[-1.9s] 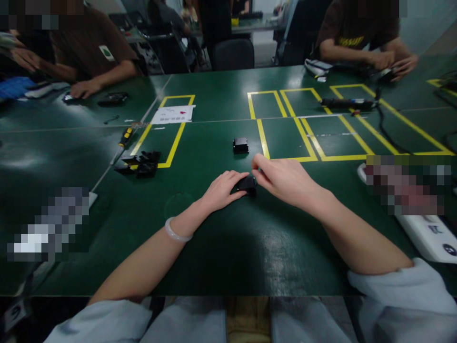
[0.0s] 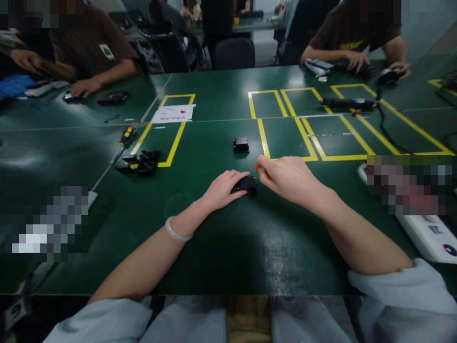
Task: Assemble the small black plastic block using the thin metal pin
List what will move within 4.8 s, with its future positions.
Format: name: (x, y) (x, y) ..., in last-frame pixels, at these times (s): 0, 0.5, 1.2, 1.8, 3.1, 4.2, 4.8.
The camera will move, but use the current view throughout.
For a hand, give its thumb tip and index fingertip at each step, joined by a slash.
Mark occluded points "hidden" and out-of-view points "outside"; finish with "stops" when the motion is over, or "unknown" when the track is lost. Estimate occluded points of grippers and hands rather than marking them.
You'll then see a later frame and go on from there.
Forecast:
right hand: (260, 170)/(260, 169) (258, 171)/(256, 166) (255, 171)/(257, 168) (258, 170)/(256, 168) (256, 172)/(255, 169) (252, 175)/(254, 170) (252, 174)/(253, 171)

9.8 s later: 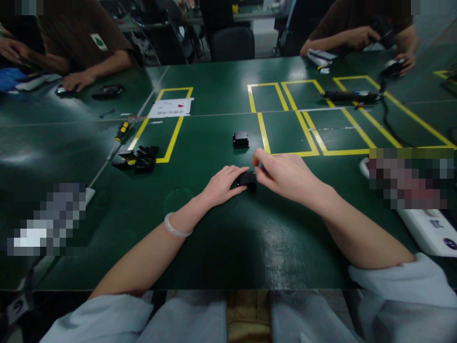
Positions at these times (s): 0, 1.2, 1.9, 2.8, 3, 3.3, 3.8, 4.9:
right hand: (256, 169)/(256, 166) (255, 168)/(255, 167) (260, 168)/(260, 168) (255, 168)/(256, 168) (252, 169)/(254, 169) (248, 164)/(253, 165) (250, 163)/(254, 162) (254, 164)/(255, 164)

